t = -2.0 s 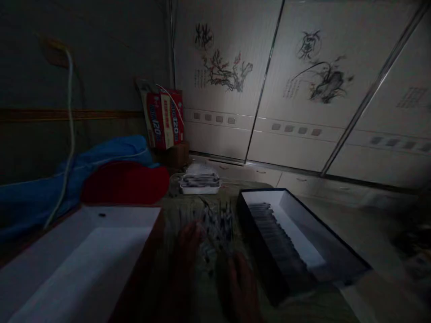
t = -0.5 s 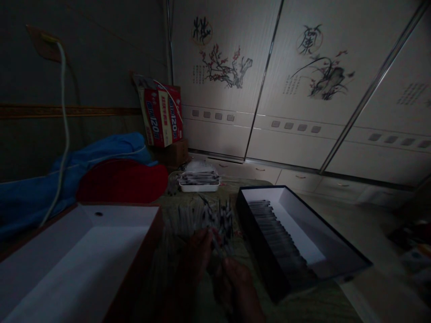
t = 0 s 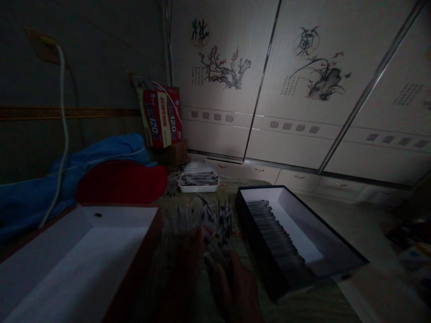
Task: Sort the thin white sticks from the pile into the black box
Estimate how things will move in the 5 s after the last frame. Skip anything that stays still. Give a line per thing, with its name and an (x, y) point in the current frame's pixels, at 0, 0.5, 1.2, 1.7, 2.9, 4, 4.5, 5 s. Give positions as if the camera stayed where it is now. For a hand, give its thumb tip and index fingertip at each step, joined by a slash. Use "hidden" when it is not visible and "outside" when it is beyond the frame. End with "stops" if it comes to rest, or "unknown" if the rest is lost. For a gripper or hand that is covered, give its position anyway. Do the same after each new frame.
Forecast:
thin white pen-like stick: (214, 246) (212, 244) (212, 240) (211, 245) (212, 242) (272, 199) (260, 204) hidden
left hand: (207, 229)/(210, 233) (206, 228)/(210, 228) (205, 227)/(210, 228) (206, 228)/(211, 233) (207, 231)/(206, 237) (206, 228)/(208, 230) (202, 227)/(205, 229) (194, 228)/(199, 231)
right hand: (218, 266)/(218, 262) (223, 260)/(218, 269) (224, 259)/(218, 272) (222, 258)/(215, 277) (222, 259)/(217, 274) (286, 210)/(282, 214) (265, 213)/(265, 206) (272, 199)/(265, 198)

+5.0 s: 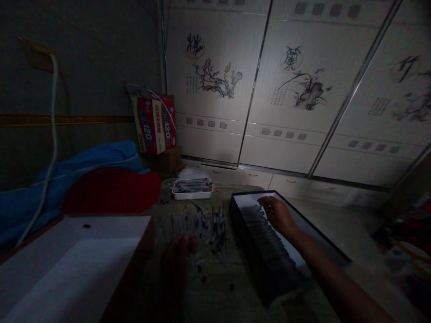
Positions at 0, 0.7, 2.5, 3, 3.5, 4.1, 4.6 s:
thin white pen-like stick: hidden hidden hidden (176, 248) (176, 248) (186, 251) (185, 251)
left hand: (188, 235)/(193, 239) (173, 247)/(177, 254) unknown
right hand: (264, 204)/(257, 203) (205, 247)/(199, 239) (225, 248)/(224, 252) (238, 258)/(236, 262) (232, 266)/(233, 275) (224, 266)/(218, 265) (209, 281)/(200, 284)

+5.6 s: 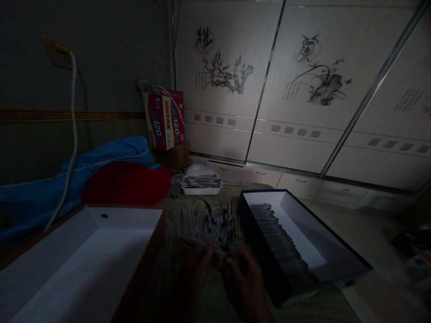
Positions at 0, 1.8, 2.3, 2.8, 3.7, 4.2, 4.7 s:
thin white pen-like stick: (202, 247) (203, 246) (206, 246) (213, 243) (231, 236) (230, 237) (225, 238)
left hand: (213, 247)/(215, 250) (214, 248)/(214, 251) (214, 248)/(216, 252) (219, 255)/(218, 248) (202, 244)/(208, 239) (202, 245)/(208, 237) (200, 252)/(205, 248)
right hand: (229, 258)/(227, 261) (226, 265)/(222, 273) (223, 267)/(218, 275) (230, 260)/(225, 252) (240, 251)/(237, 248) (238, 254)/(237, 246) (236, 257)/(232, 251)

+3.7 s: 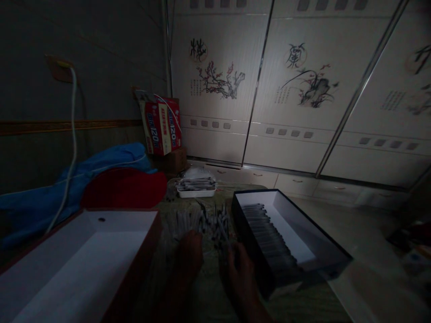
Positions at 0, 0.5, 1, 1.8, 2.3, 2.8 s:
thin white pen-like stick: (223, 235) (222, 236) (217, 237) (215, 246) (228, 261) hidden
left hand: (196, 244)/(202, 239) (196, 245)/(202, 238) (194, 252)/(199, 248) (195, 240)/(198, 238) (184, 236)/(183, 236) (180, 234)/(179, 234)
right hand: (230, 248)/(229, 246) (228, 251)/(229, 245) (227, 254)/(224, 249) (227, 259)/(223, 255) (239, 288)/(237, 271) (233, 297)/(224, 281)

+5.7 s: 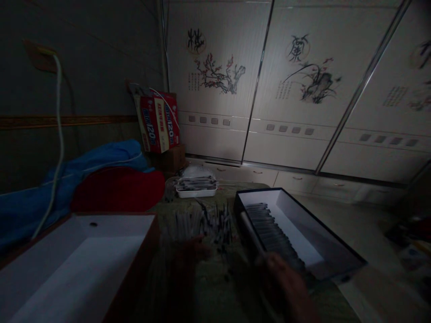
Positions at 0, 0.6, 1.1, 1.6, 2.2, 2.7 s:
thin white pen-like stick: (238, 235) (260, 207) hidden hidden hidden hidden
thin white pen-like stick: hidden hidden hidden hidden (199, 242) (174, 236)
left hand: (197, 238)/(203, 238) (194, 243)/(199, 243) (181, 243)/(187, 245) (166, 243)/(165, 241) (197, 250)/(199, 239) (187, 242)/(188, 242)

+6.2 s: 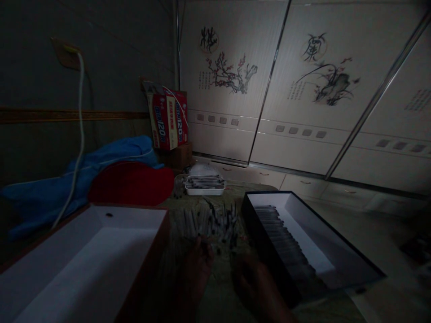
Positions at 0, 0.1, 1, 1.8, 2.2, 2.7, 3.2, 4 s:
right hand: (239, 270)/(237, 273) (240, 277)/(235, 276) (233, 259)/(231, 256) (237, 261)/(234, 263) (234, 263)/(231, 257) (234, 263)/(228, 267) (230, 269)/(231, 262) (233, 262)/(227, 265)

